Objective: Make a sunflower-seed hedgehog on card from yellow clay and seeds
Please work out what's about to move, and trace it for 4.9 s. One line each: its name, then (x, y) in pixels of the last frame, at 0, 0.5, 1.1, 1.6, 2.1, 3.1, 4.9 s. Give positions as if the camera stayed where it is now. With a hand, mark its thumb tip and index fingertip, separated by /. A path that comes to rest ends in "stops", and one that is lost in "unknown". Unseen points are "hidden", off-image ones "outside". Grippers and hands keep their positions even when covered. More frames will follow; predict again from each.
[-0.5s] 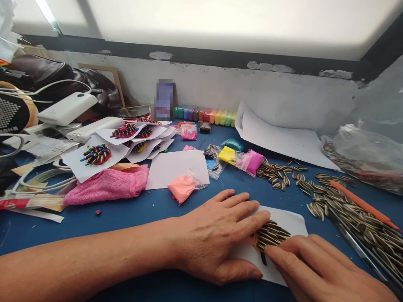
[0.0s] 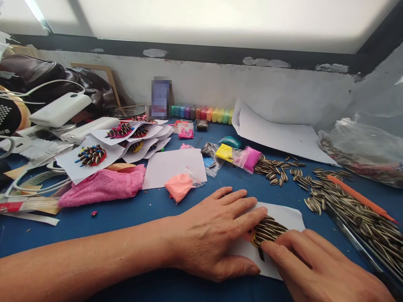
striped sunflower seed: hidden hidden hidden (286, 185) (308, 197) (309, 240) hidden
left hand: (261, 280)/(270, 215) (263, 282)/(269, 213) (269, 286)/(274, 213) (269, 284)/(270, 211) (269, 284)/(274, 211) (265, 283)/(272, 214) (263, 281)/(272, 217)

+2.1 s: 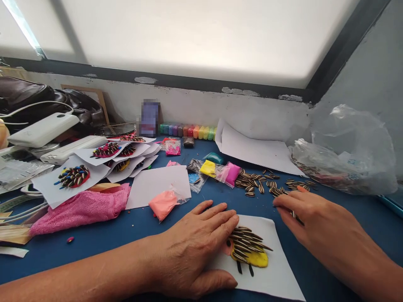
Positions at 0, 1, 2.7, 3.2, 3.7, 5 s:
striped sunflower seed: (275, 206) (273, 246) hidden (250, 252) (252, 252) hidden
right hand: (283, 204)/(278, 212) (276, 252)/(270, 247) unknown

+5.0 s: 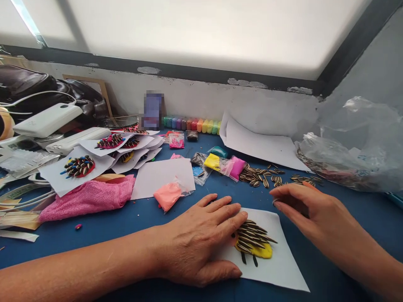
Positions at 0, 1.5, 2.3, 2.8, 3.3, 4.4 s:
striped sunflower seed: (275, 200) hidden hidden hidden (258, 249) hidden
left hand: (244, 283)/(251, 217) (241, 281)/(252, 218) (242, 279)/(258, 226) (242, 282)/(257, 224) (241, 280)/(253, 217) (242, 281)/(251, 217)

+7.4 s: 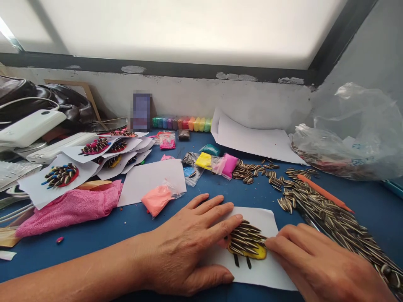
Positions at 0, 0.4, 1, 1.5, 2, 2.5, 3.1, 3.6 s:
left hand: (233, 283)/(248, 220) (234, 287)/(243, 217) (237, 291)/(248, 216) (237, 292)/(247, 221) (237, 291)/(248, 220) (236, 289)/(248, 221) (232, 287)/(246, 220) (233, 290)/(248, 222)

